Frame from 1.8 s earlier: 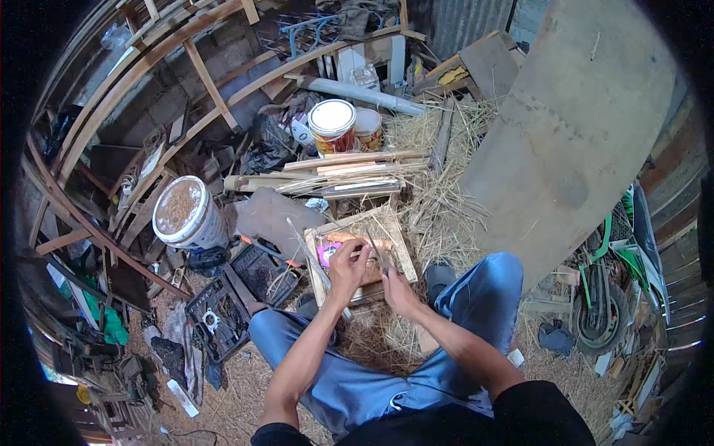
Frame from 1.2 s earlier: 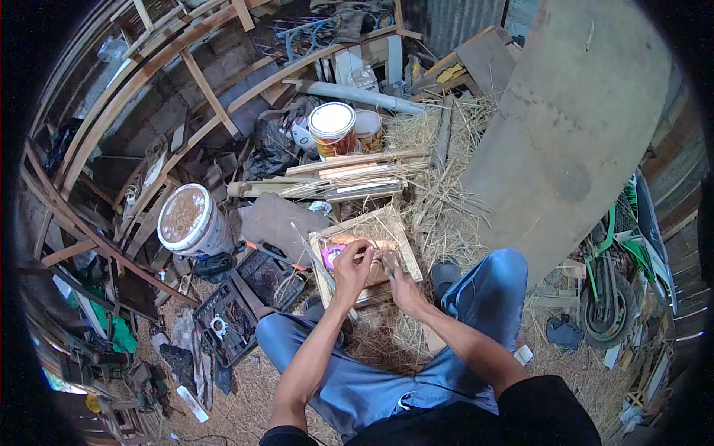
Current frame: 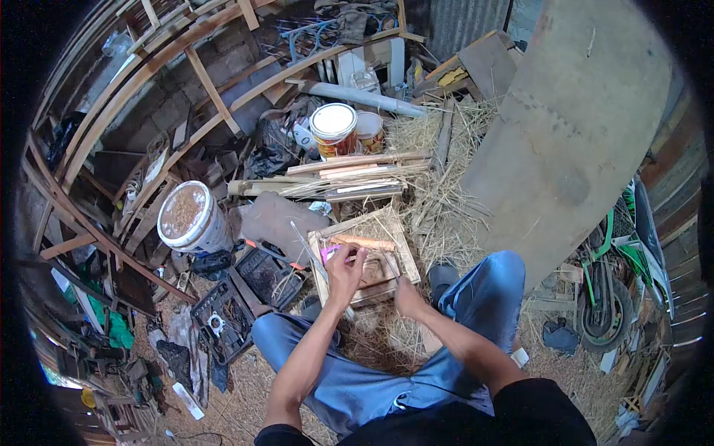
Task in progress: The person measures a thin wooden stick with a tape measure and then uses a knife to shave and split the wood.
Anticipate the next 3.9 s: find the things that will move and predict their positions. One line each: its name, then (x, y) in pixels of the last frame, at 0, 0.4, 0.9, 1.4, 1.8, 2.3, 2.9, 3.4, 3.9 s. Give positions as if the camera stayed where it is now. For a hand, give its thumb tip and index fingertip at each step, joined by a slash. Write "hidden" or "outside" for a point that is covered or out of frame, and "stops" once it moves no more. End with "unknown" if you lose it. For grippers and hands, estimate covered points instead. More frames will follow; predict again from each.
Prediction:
black-handled knife: (394, 269) (388, 273) (373, 267) (388, 274) (374, 219) (357, 235) (388, 202) (362, 232) (364, 235)
thin wooden stick: (359, 254) (359, 251) (354, 252) (344, 245) (308, 217) (328, 208) (352, 171) (405, 190) (406, 196)
left hand: (361, 248)/(359, 247) (362, 245)/(359, 246) (355, 245)/(353, 248) (346, 239)/(347, 240) (313, 221)/(313, 212) (336, 222)/(335, 213) (338, 228)/(339, 220) (356, 242)/(360, 242) (364, 247)/(370, 252)
right hand: (398, 280)/(401, 280) (387, 288)/(390, 277) (381, 283)/(384, 277) (393, 287)/(399, 285) (375, 238)/(383, 241) (352, 256)/(355, 248) (389, 215)/(388, 213) (367, 232)/(360, 227) (371, 237)/(369, 238)

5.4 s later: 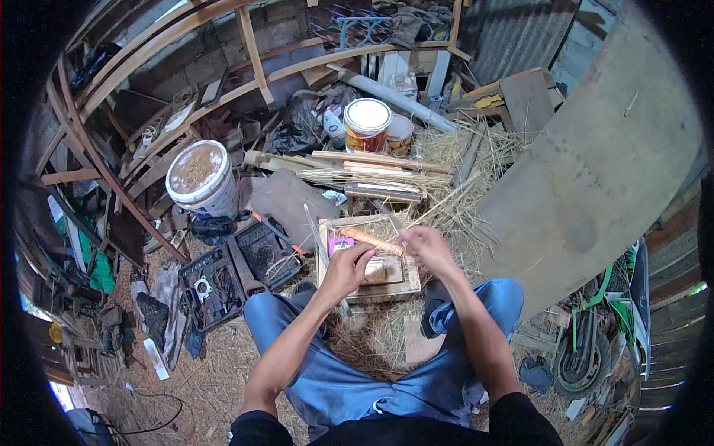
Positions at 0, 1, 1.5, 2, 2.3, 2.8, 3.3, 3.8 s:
black-handled knife: (395, 225) (395, 225) (402, 227) (473, 198) (399, 231) (458, 217) (429, 210) (412, 214)
thin wooden stick: (424, 214) (427, 212) (423, 217) (397, 211) (419, 221) (394, 223) (380, 221) (381, 257)
left hand: (371, 251)/(373, 248) (370, 251)/(376, 242) (369, 252)/(374, 245) (336, 254)/(341, 249) (361, 253)/(366, 248) (338, 249)/(342, 245) (345, 233)/(351, 232) (381, 247)/(382, 244)
right hand: (400, 229)/(401, 243) (398, 231)/(395, 237) (409, 229)/(410, 234) (472, 205)/(464, 209) (397, 233)/(395, 235) (460, 204)/(450, 202) (431, 204)/(421, 205) (406, 224)/(407, 220)

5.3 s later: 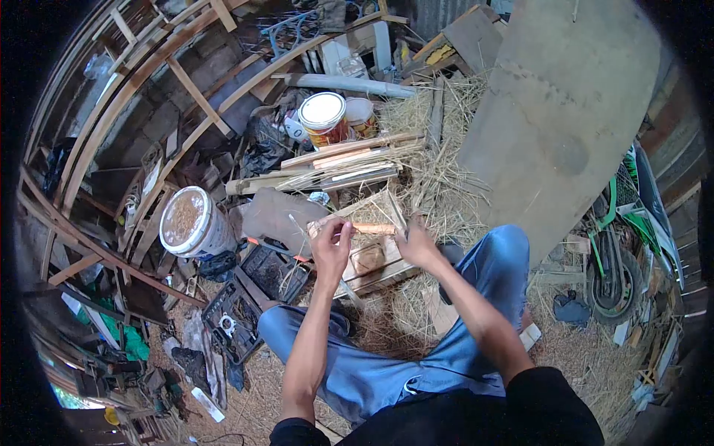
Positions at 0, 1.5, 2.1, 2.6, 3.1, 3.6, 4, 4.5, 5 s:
black-handled knife: (400, 220) (394, 253) (388, 255) (388, 254) (395, 259) (384, 219) (350, 198) (338, 214) (370, 185)
thin wooden stick: (348, 232) (360, 241) (365, 244) (362, 245) (359, 243) (295, 190) (329, 165) (367, 179) (368, 197)
left hand: (348, 222)/(348, 221) (361, 232)/(360, 232) (363, 236)/(362, 236) (360, 238)/(359, 236) (356, 236)/(355, 235) (321, 218)/(322, 211) (327, 217)/(329, 213) (339, 233)/(341, 231) (337, 248)/(340, 248)
right hand: (403, 230)/(408, 217) (392, 263)/(398, 262) (391, 266)/(397, 267) (390, 265)/(395, 265) (401, 266)/(404, 267) (388, 227)/(381, 236) (349, 201)/(348, 201) (343, 215)/(345, 220) (363, 186)/(369, 197)

